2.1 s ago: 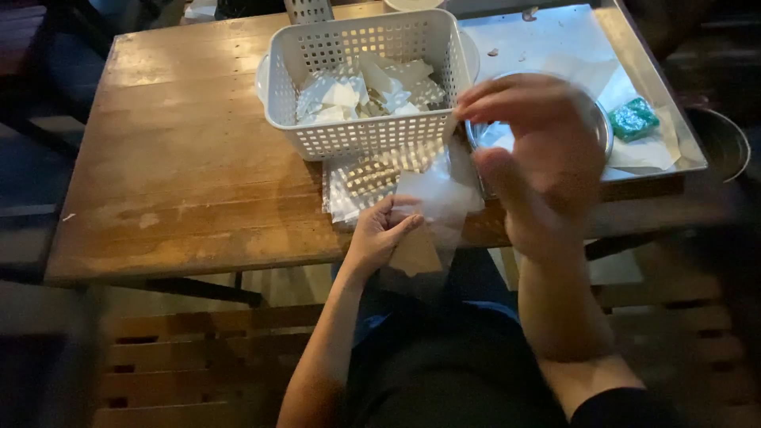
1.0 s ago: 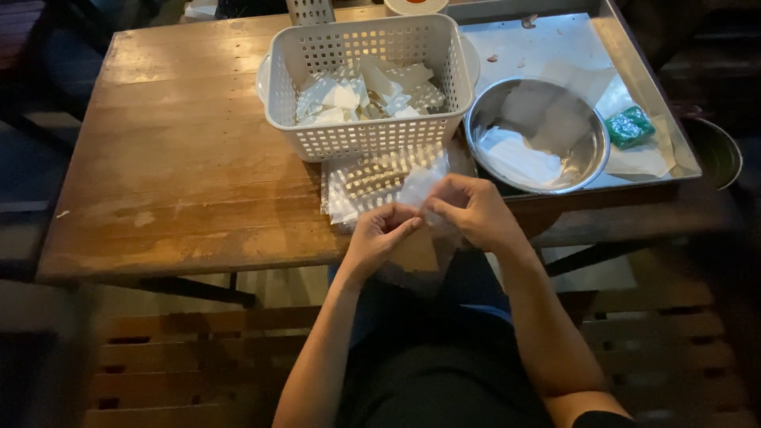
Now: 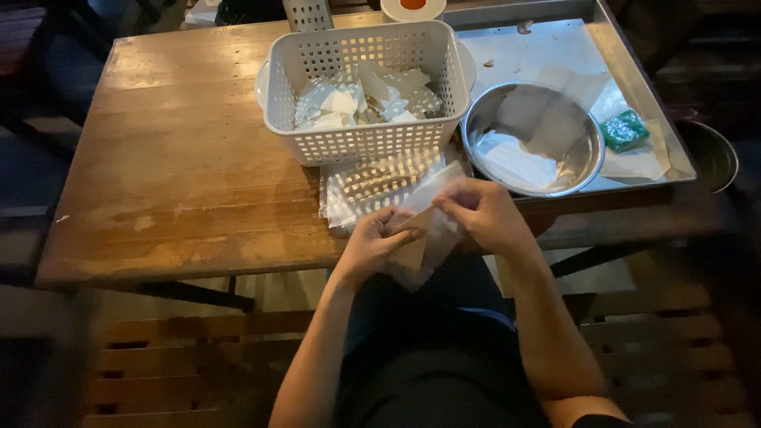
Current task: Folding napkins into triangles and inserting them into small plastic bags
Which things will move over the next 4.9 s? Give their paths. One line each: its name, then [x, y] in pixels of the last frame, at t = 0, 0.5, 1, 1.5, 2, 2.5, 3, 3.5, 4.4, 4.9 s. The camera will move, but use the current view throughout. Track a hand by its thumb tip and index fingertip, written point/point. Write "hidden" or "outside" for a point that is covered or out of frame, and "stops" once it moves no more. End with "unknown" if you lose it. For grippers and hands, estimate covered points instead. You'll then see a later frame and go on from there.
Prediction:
clear plastic bag with a folded napkin inside: [422, 226] [402, 190] [410, 187] [404, 192] stops
left hand: [413, 233]/[417, 222] [366, 179]/[352, 160] [414, 205]/[393, 163] [422, 211]/[414, 178] [424, 215]/[404, 180] [428, 221]/[402, 174] [429, 220]/[402, 173] [429, 220]/[403, 173] [428, 220]/[401, 172] [427, 218]/[398, 168]
right hand: [437, 203]/[436, 203] [454, 164]/[462, 152] [550, 141]/[557, 131] [503, 167]/[503, 162] [496, 169]/[501, 165] [496, 165]/[498, 165] [493, 169]/[496, 168] [492, 168]/[495, 166] [499, 160]/[501, 159] [510, 145]/[517, 143]

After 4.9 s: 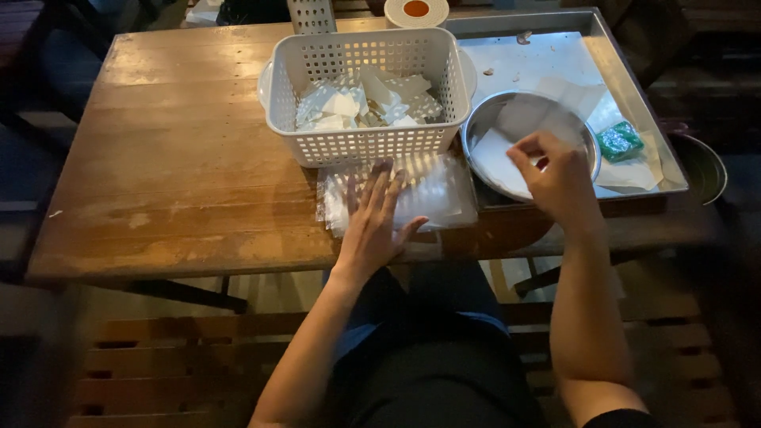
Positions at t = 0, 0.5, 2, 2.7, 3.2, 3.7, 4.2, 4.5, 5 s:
small clear plastic bag: [502, 162] [514, 159] [374, 222] [385, 264] [389, 260] [388, 248] [397, 242] [398, 235] [397, 235]
left hand: [426, 220]/[399, 170] [431, 221]/[407, 179] [311, 218]/[308, 214] [384, 229]/[386, 232] [384, 224]/[384, 238] [384, 224]/[388, 224] [384, 225]/[388, 223] [383, 224]/[388, 209] [382, 223]/[388, 207]
right hand: [510, 151]/[516, 149] [539, 152]/[552, 141] [425, 243]/[418, 245] [420, 238]/[415, 235] [419, 223]/[427, 236] [414, 230]/[418, 215] [399, 87]/[398, 83] [370, 130]/[377, 122] [367, 115]/[375, 113]

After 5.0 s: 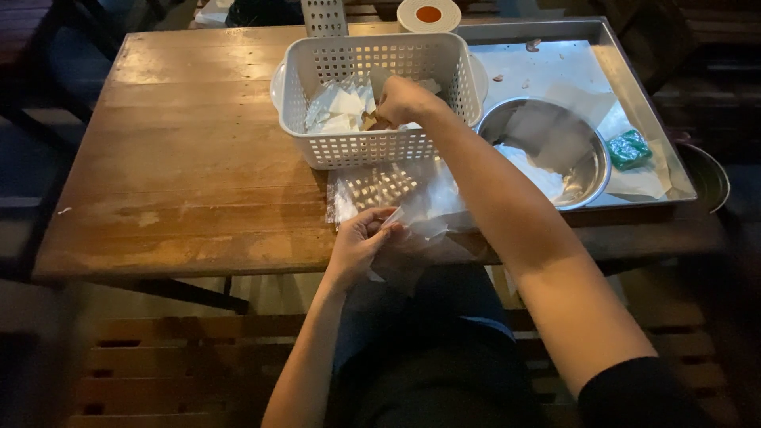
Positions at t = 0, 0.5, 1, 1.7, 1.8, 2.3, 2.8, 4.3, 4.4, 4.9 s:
small clear plastic bag: [407, 238] [410, 235] [408, 238] [408, 241] [408, 242] [405, 242] [410, 242] [428, 237] [435, 236] [420, 226]
brown triangular folded napkin: [379, 120] [394, 103] [441, 96] [459, 185] [446, 196] [444, 208] [425, 230] [486, 188] [486, 187] [434, 166]
left hand: [392, 225]/[398, 209] [396, 226]/[397, 202] [393, 225]/[396, 208] [395, 227]/[402, 227] [395, 228]/[400, 227] [396, 227]/[402, 227] [393, 226]/[401, 224] [427, 214]/[435, 202] [440, 216]/[445, 209] [411, 208]/[416, 201]
right hand: [377, 118]/[385, 116] [415, 91]/[416, 92] [477, 99]/[467, 99] [475, 161]/[477, 152] [455, 173]/[456, 161] [447, 190]/[445, 173] [413, 213]/[421, 198] [491, 187]/[479, 165] [491, 184]/[477, 167] [442, 171]/[440, 159]

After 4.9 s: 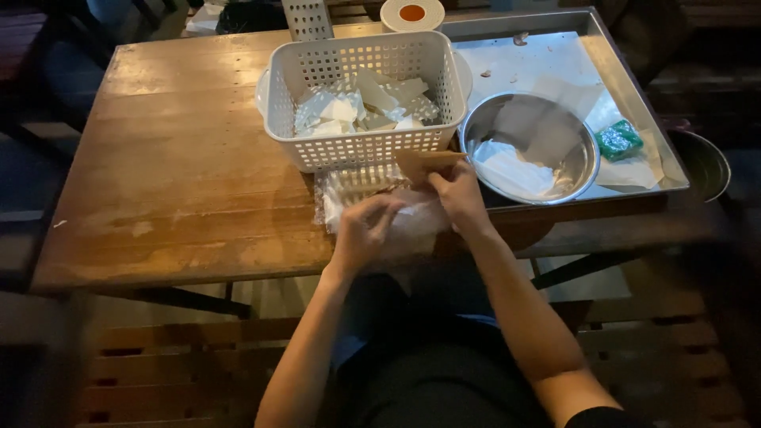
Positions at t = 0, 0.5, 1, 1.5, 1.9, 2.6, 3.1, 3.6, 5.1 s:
small clear plastic bag: [410, 226] [408, 226] [408, 226] [408, 226] [408, 226] [401, 236] [399, 236] [398, 236] [394, 213]
brown triangular folded napkin: [423, 165] [422, 165] [415, 170] [433, 162] [421, 171] [414, 196] [406, 215] [394, 236] [387, 218]
left hand: [399, 209]/[404, 201] [388, 207]/[390, 202] stops
right hand: [431, 169]/[429, 157] [438, 171]/[436, 160] [430, 178]/[432, 165] [443, 170]/[451, 164] [430, 180]/[439, 171] [427, 205]/[423, 190] [415, 214]/[409, 201] [400, 206]/[399, 200] [413, 179]/[416, 158]

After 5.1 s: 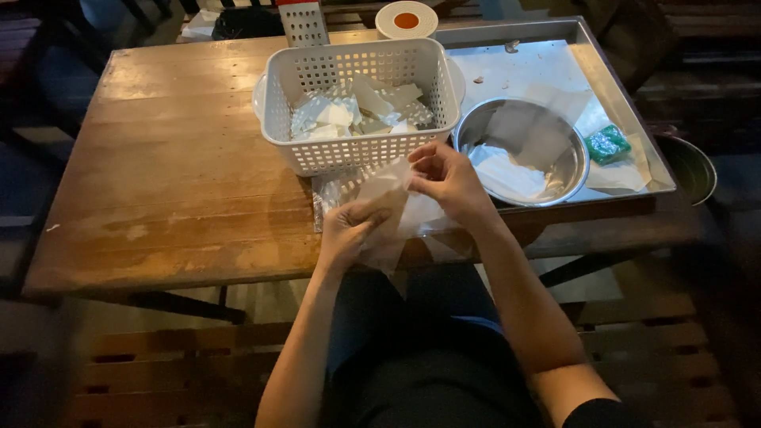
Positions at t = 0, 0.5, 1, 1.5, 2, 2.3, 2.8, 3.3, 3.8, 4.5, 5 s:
small clear plastic bag: [390, 216] [390, 213] [391, 227] [390, 204] [395, 199] [396, 199] [394, 201] [400, 207] [410, 202] stops
brown triangular folded napkin: [383, 221] [381, 221] [380, 234] [364, 227] [382, 185] [386, 191] hidden hidden hidden hidden hidden
small clear plastic bag: hidden hidden hidden hidden hidden hidden hidden hidden hidden [494, 173] [510, 161]
left hand: [386, 215]/[387, 202] [385, 214]/[387, 208] [386, 215]/[388, 208] [365, 210]/[367, 204] [360, 189]/[355, 172] [349, 185]/[347, 168] [369, 187]/[352, 165] [408, 220]/[408, 188] [410, 220]/[411, 186] [411, 225]/[409, 190] [410, 212]/[405, 191]
right hand: [409, 182]/[411, 162] [406, 187]/[404, 179] [401, 198]/[407, 192] [426, 160]/[425, 155] [426, 182]/[446, 192] [431, 187]/[452, 185] [387, 218]/[394, 195] [408, 227]/[415, 200] [522, 143]/[524, 131] [509, 176]/[510, 175] [532, 139]/[540, 140]

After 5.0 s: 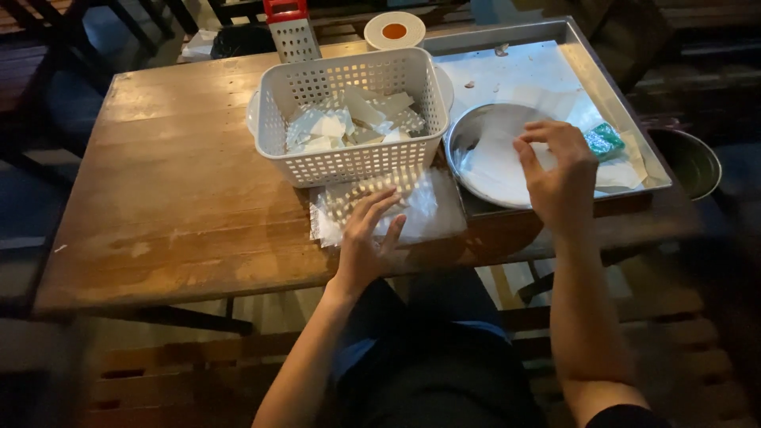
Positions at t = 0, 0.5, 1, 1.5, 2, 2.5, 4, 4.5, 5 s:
small clear plastic bag: [499, 163] [449, 202] [424, 245] [416, 241] [404, 261] [409, 242] [409, 243] [408, 242] [410, 236]
left hand: [403, 217]/[398, 196] [383, 210]/[432, 226] [426, 238]/[436, 221] [409, 250]/[409, 250] [396, 251]/[404, 247] [399, 239]/[395, 239] [396, 239]/[399, 235] [397, 241]/[400, 236] [394, 235]/[400, 235]
right hand: [520, 140]/[528, 141] [463, 224]/[466, 222] [402, 313]/[387, 304] [439, 230]/[436, 195] [421, 229]/[420, 208] [418, 226]/[416, 197] [418, 227]/[415, 208] [422, 245]/[408, 217] [420, 222]/[407, 203]

